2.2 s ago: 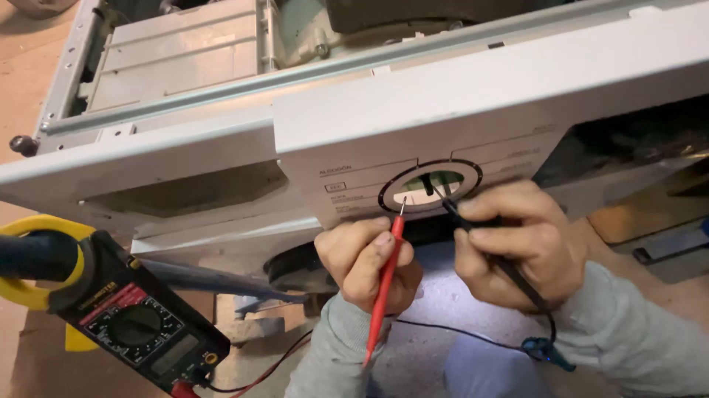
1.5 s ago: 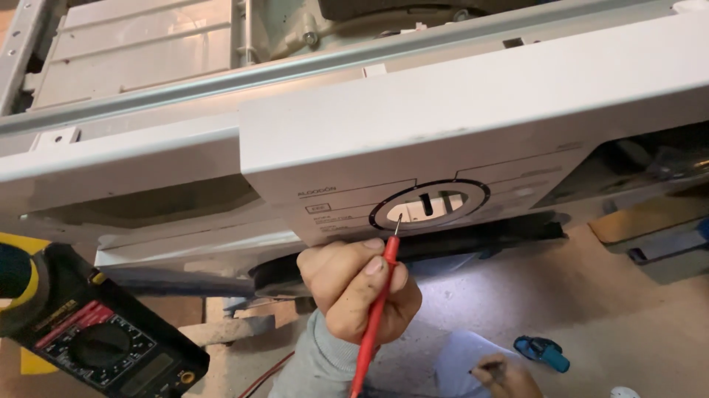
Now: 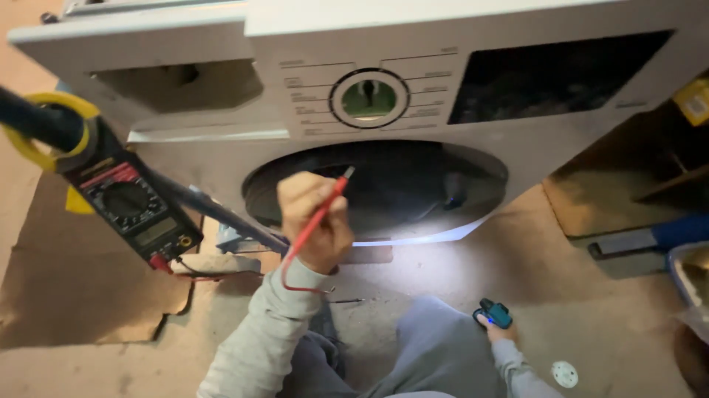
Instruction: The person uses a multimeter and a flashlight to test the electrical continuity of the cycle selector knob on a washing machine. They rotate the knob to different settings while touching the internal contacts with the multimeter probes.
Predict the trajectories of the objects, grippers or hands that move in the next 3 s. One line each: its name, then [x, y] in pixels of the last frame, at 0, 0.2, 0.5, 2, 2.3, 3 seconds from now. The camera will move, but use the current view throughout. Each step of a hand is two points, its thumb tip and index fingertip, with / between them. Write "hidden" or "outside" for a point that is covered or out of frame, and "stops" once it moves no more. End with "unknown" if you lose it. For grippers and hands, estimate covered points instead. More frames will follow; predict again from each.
red multimeter probe: [319, 214] [336, 230] [349, 255] [335, 258] [341, 252] [342, 247]
teal cordless driver with flashlight: [495, 314] [497, 309] [542, 295] [376, 203] [397, 177] [437, 167]
left hand: [336, 190]/[318, 183] [354, 205]/[341, 199] [377, 226]/[362, 224] [360, 239]/[347, 230] [364, 238]/[350, 228] [361, 235]/[340, 233]
right hand: [476, 315]/[501, 313] [481, 307]/[501, 300] [522, 292]/[541, 258] [374, 266]/[437, 204] [386, 257]/[455, 193] [478, 245]/[470, 209]

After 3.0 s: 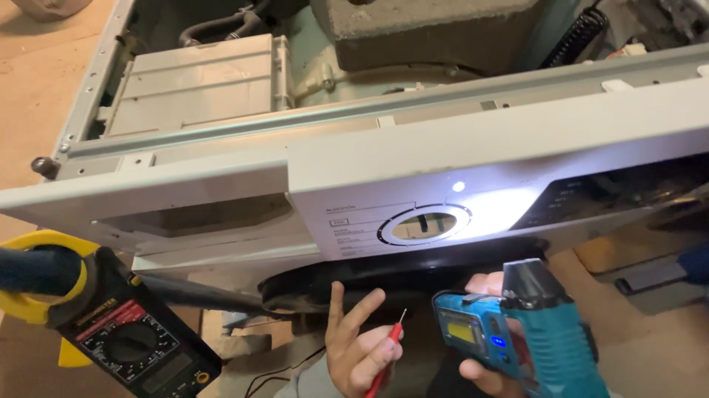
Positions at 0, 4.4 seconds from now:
red multimeter probe: [387, 356] [399, 337]
left hand: [402, 335]/[385, 343] [410, 331]/[395, 329]

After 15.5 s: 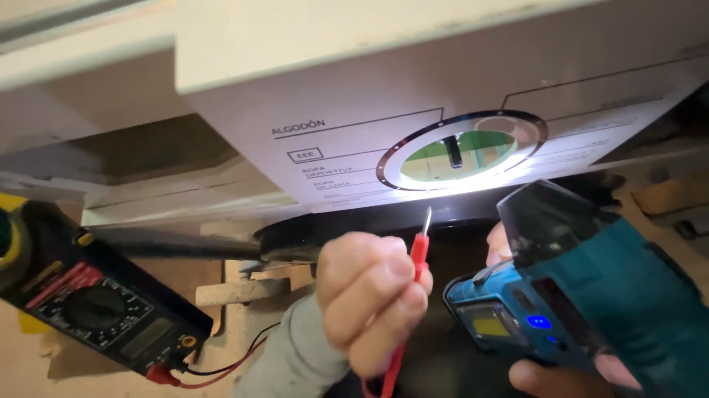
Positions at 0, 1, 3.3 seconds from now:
red multimeter probe: [409, 301] [422, 235] [426, 253]
left hand: [426, 261]/[401, 306] [421, 190]/[424, 207] [442, 216]/[438, 220]

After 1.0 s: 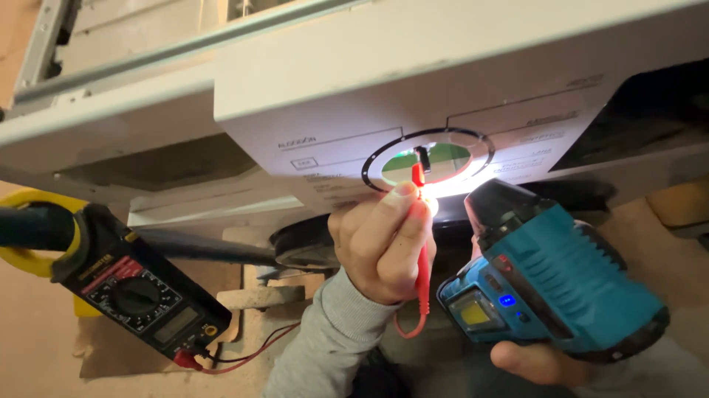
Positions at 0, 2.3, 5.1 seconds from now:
red multimeter probe: [422, 234] [424, 250] [411, 264]
left hand: [422, 195]/[421, 209] [440, 218]/[433, 220] [421, 215]/[407, 238]

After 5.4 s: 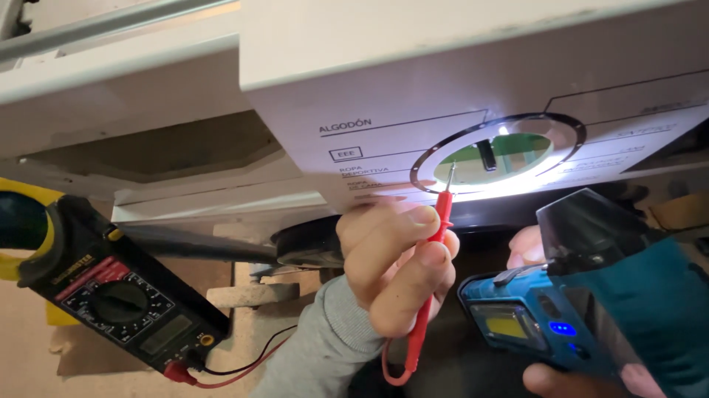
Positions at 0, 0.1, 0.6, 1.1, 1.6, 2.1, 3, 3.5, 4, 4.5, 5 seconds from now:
red multimeter probe: [429, 276] [429, 279] [408, 313] [407, 332] [429, 339] [443, 343] [444, 335] [441, 333] [441, 328] [441, 322] [426, 334]
teal cordless driver with flashlight: hidden hidden [548, 316] [482, 346] [484, 334] [473, 321] [484, 324] [480, 322] [481, 314] [509, 317] [502, 325]
left hand: [451, 223]/[435, 254] [454, 232]/[434, 259] [453, 267]/[426, 277] [447, 280]/[405, 294] [476, 283]/[434, 294] [487, 285]/[442, 297] [491, 279]/[449, 288] [481, 281]/[435, 291] [475, 276]/[435, 288] [453, 266]/[452, 290] [458, 265]/[442, 303]

